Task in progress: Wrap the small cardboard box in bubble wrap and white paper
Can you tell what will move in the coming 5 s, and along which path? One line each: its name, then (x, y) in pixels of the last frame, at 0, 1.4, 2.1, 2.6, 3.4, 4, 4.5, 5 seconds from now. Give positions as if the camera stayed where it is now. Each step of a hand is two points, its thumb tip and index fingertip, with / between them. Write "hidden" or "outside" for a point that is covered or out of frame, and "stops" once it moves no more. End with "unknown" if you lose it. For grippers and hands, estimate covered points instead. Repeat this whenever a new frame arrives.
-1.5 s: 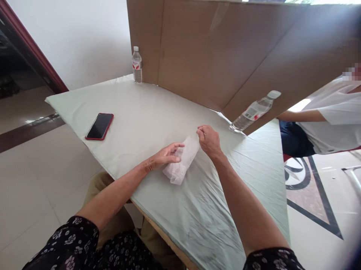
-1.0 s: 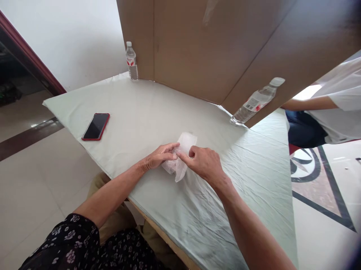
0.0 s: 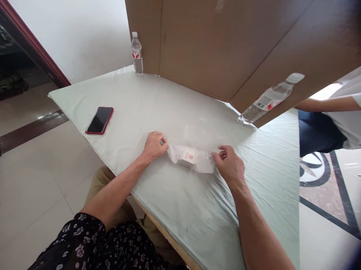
small cream cardboard box with red logo: (188, 158) (214, 157) (235, 172) (235, 172) (189, 155) (184, 157) stops
white bubble wrap sheet: (192, 152) (186, 159) stops
left hand: (164, 144)/(165, 143) (178, 170)/(183, 146) (175, 172)/(181, 145) (173, 173)/(179, 146) (172, 170)/(180, 146) (172, 171)/(179, 146) (173, 162)/(180, 145) (174, 160)/(177, 154)
right hand: (215, 152)/(217, 150) (210, 161)/(215, 150) (190, 184)/(193, 163) (201, 182)/(200, 164) (186, 161)/(188, 147) (184, 162)/(185, 149) (182, 184)/(178, 183) (186, 183)/(182, 185)

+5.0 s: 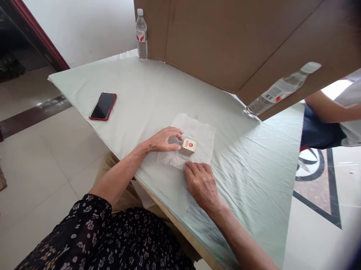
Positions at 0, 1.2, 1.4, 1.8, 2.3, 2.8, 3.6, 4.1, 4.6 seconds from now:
white bubble wrap sheet: (188, 144) (192, 137) (192, 137) (192, 139) (194, 139) (192, 140) (202, 142) (203, 147) (202, 144)
left hand: (179, 148)/(182, 143) (189, 144)/(183, 145) (188, 144)/(183, 145) (188, 144)/(185, 145) (183, 141)/(186, 135) (173, 138)/(166, 131) (183, 143)/(183, 144) (185, 149)/(191, 152) (191, 152)/(193, 149)
right hand: (189, 171)/(185, 173) (194, 145)/(196, 149) (193, 145)/(195, 150) (195, 146)/(196, 147) (187, 150)/(185, 147) (185, 150)/(183, 145) (185, 150)/(186, 145) (214, 156)/(214, 153) (201, 150)/(213, 140)

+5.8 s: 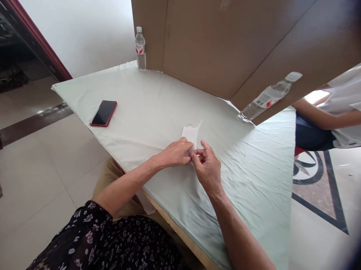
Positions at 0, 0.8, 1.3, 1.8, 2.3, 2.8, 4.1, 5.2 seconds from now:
white bubble wrap sheet: (191, 141) (191, 143) (191, 144) (190, 144) (194, 145) (190, 158) (190, 151) (190, 151)
left hand: (190, 156)/(189, 155) (188, 155)/(193, 143) (188, 155)/(195, 142) (188, 155)/(193, 148) (187, 154)/(188, 143) (184, 156)/(187, 150) (191, 158)/(194, 143) (193, 156)/(194, 140)
right hand: (192, 152)/(198, 140) (204, 149)/(205, 137) (195, 145)/(192, 135) (191, 138)/(195, 132) (192, 142)/(190, 142) (190, 165)/(188, 152) (195, 147)/(191, 149) (197, 146)/(198, 139)

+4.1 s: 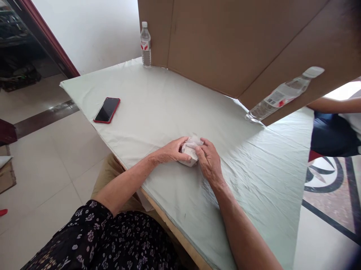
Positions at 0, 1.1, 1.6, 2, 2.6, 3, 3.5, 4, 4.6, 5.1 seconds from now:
left hand: (192, 158)/(196, 143) (194, 156)/(196, 140) (191, 151)/(193, 139) (191, 153)/(195, 145) (189, 144)/(192, 145) (189, 144)/(191, 144) (189, 141)/(191, 141) (183, 154)/(189, 134) (182, 156)/(188, 134) (182, 154)/(185, 132)
right hand: (197, 147)/(193, 149) (198, 146)/(200, 139) (193, 151)/(200, 139) (196, 137)/(198, 130) (195, 147)/(192, 145) (199, 152)/(197, 147) (188, 156)/(192, 143) (189, 157)/(195, 141) (189, 158)/(200, 138) (193, 156)/(199, 141)

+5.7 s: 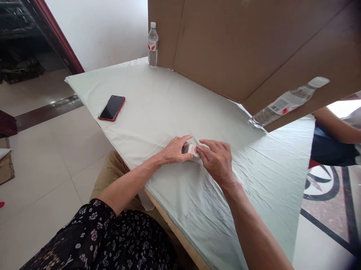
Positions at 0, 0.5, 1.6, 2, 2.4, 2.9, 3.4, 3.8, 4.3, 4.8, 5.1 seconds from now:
small cream cardboard box with red logo: (193, 151) (194, 156) (192, 163) (191, 161) (198, 158) (198, 158) (196, 158) (244, 167) stops
white bubble wrap sheet: (193, 150) (196, 150) (199, 154) (203, 151) (203, 149) (199, 153) (195, 158) stops
left hand: (193, 156)/(192, 137) (195, 156)/(194, 132) (195, 149)/(189, 145) (183, 145)/(182, 147) (174, 138)/(176, 135) (189, 140)/(193, 136) (182, 160)/(192, 149) (180, 158)/(191, 146) (180, 156)/(190, 144) (178, 164)/(192, 147) (181, 158)/(193, 144)
right hand: (199, 148)/(196, 150) (209, 132)/(205, 133) (211, 148)/(210, 155) (218, 148)/(214, 151) (227, 148)/(228, 146) (207, 176)/(201, 174) (199, 162)/(200, 151) (243, 167)/(253, 160) (193, 172)/(199, 154) (218, 161)/(225, 151) (236, 165)/(247, 157)

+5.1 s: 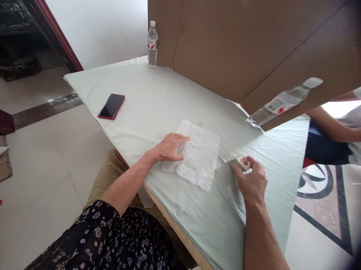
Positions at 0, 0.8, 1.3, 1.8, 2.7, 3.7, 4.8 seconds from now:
small cream cardboard box with red logo: (240, 164) (192, 153) (193, 154) (194, 154) (195, 152) (193, 155) hidden
white bubble wrap sheet: (193, 154) (193, 154) (193, 154) (194, 149) (201, 142) (199, 145) (198, 145)
left hand: (179, 156)/(191, 142) (180, 158)/(189, 141) (179, 157)/(189, 143) (180, 148)/(188, 140) (191, 152)/(187, 152) (190, 149)/(187, 149) (173, 146)/(171, 138)
right hand: (232, 162)/(242, 155) (192, 159)/(197, 147) (194, 159)/(198, 146) (196, 174)/(196, 179) (199, 157)/(201, 158) (201, 151)/(201, 152) (189, 156)/(185, 151)

